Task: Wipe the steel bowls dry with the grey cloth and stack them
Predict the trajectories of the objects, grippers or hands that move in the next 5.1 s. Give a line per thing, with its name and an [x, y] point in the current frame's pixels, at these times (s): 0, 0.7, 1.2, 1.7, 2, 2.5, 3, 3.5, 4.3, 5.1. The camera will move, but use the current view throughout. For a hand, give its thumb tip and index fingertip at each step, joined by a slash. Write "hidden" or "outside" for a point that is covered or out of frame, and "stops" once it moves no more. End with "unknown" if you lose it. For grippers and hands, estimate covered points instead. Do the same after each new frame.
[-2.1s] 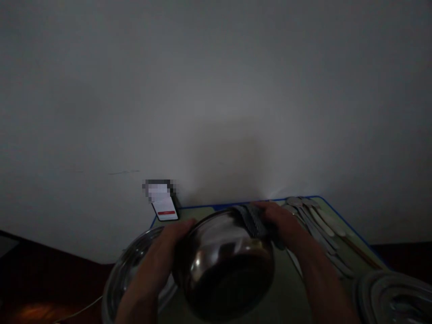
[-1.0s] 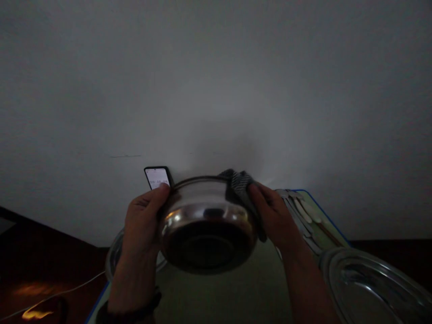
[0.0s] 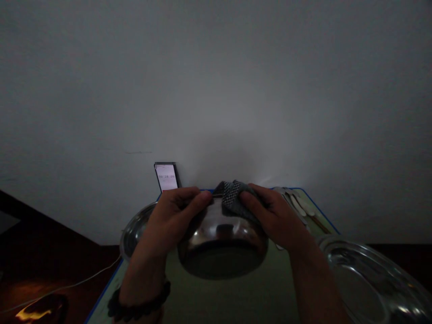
steel bowl: [223, 238] [222, 210] [224, 179] [222, 201] [217, 182] [222, 197] [229, 207] [203, 210] [209, 190] [228, 214]
grey cloth: [234, 198] [257, 181] [268, 175] [261, 175] [257, 184] [264, 171] [260, 175] [205, 182] [229, 185] [242, 210]
left hand: [210, 194]/[208, 210] [189, 176]/[189, 184] [183, 179]/[188, 179] [193, 173]/[197, 192] [176, 173]/[185, 181] [183, 170]/[188, 193] unknown
right hand: [236, 193]/[228, 204] [260, 170]/[245, 174] [270, 171]/[257, 167] [262, 171]/[252, 172] [263, 173]/[252, 168] [267, 168]/[256, 167] [265, 168]/[254, 174] [210, 198]/[206, 175] [242, 182]/[234, 164] [245, 193]/[241, 184]

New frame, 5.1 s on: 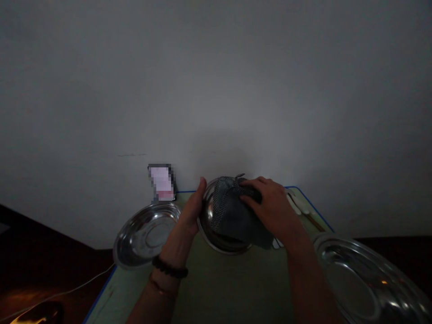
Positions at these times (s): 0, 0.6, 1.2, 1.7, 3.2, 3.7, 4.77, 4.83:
steel bowl: [224, 217] [222, 213] [216, 221] [214, 208] [203, 182] [219, 192] [200, 170] [199, 168]
grey cloth: [238, 212] [236, 199] [238, 218] [218, 186] [225, 180] [245, 171] [213, 177] [215, 174]
left hand: [211, 179]/[222, 191] [216, 188]/[217, 186] [224, 198]/[226, 192] [204, 177]/[208, 176] [174, 183]/[181, 173] [191, 178]/[199, 178] unknown
right hand: [241, 195]/[237, 186] [261, 203]/[251, 200] [234, 190]/[238, 181] [224, 217]/[215, 183] [230, 184]/[231, 166] [250, 174]/[247, 160] [206, 199]/[212, 171] [201, 203]/[204, 175]

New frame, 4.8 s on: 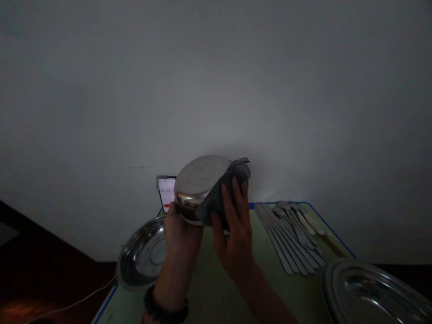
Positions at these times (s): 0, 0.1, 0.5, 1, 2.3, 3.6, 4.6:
steel bowl: [209, 183] [207, 182] [221, 182] [222, 230] [201, 193] [218, 184] [215, 193]
grey cloth: [223, 193] [224, 190] [253, 189] [231, 197] [240, 198] hidden [208, 200]
right hand: [215, 216]/[222, 187] [210, 220]/[215, 192] [249, 203]/[264, 177] [227, 210]/[222, 194] [244, 208]/[247, 184] unknown

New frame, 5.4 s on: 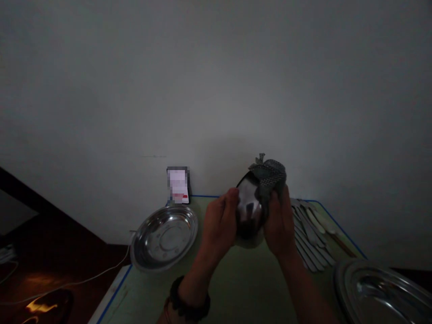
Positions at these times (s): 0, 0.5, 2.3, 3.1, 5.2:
steel bowl: [251, 209] [235, 178] [289, 208] [286, 221] outside
grey cloth: [269, 180] [275, 190] [280, 252] stops
small steel bowl: [389, 297] [389, 297] [389, 297] outside outside
left hand: [236, 186]/[233, 218] [194, 181]/[207, 177] [262, 205]/[264, 199] [274, 215]/[271, 205] [369, 310]/[334, 253]
right hand: [274, 192]/[271, 173] [253, 211]/[281, 188] [340, 212]/[323, 198] [412, 317]/[385, 273] outside/[405, 290]

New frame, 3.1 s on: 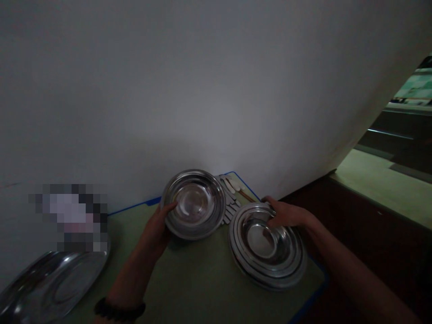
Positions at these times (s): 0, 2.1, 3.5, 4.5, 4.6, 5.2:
steel bowl: [194, 204] [268, 250] hidden hidden hidden hidden
grey cloth: [187, 233] [187, 233] [171, 238] [156, 182] [152, 178] [134, 228]
steel bowl: [57, 283] [57, 283] [92, 290] [117, 242] [121, 242] [147, 244]
small steel bowl: [266, 238] [271, 234] [258, 218] stops
left hand: [180, 204]/[181, 196] [244, 238]/[229, 211] [62, 287]/[67, 283] [96, 232]/[113, 226] [106, 228]/[123, 219] [122, 231]/[131, 227]
right hand: [268, 225]/[260, 207] [276, 220]/[267, 212] [179, 229]/[171, 221] [161, 190]/[168, 184] [158, 185]/[168, 182] [160, 224]/[154, 223]

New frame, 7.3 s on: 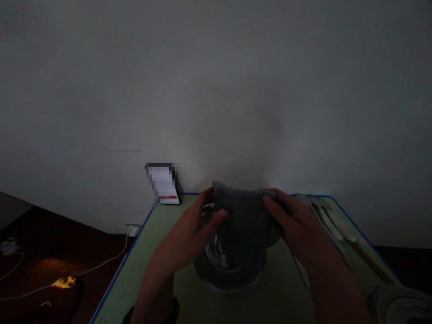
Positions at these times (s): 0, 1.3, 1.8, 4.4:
grey cloth: [244, 222] [241, 221] [233, 230] [242, 187]
steel bowl: [227, 258] [227, 258] [227, 258] [272, 209]
left hand: [225, 210]/[221, 191] [221, 207]/[214, 179] [220, 209]/[220, 209] [223, 192]/[229, 177]
right hand: [260, 196]/[249, 197] [266, 202]/[251, 197] [264, 200]/[245, 198] [227, 213]/[229, 180]

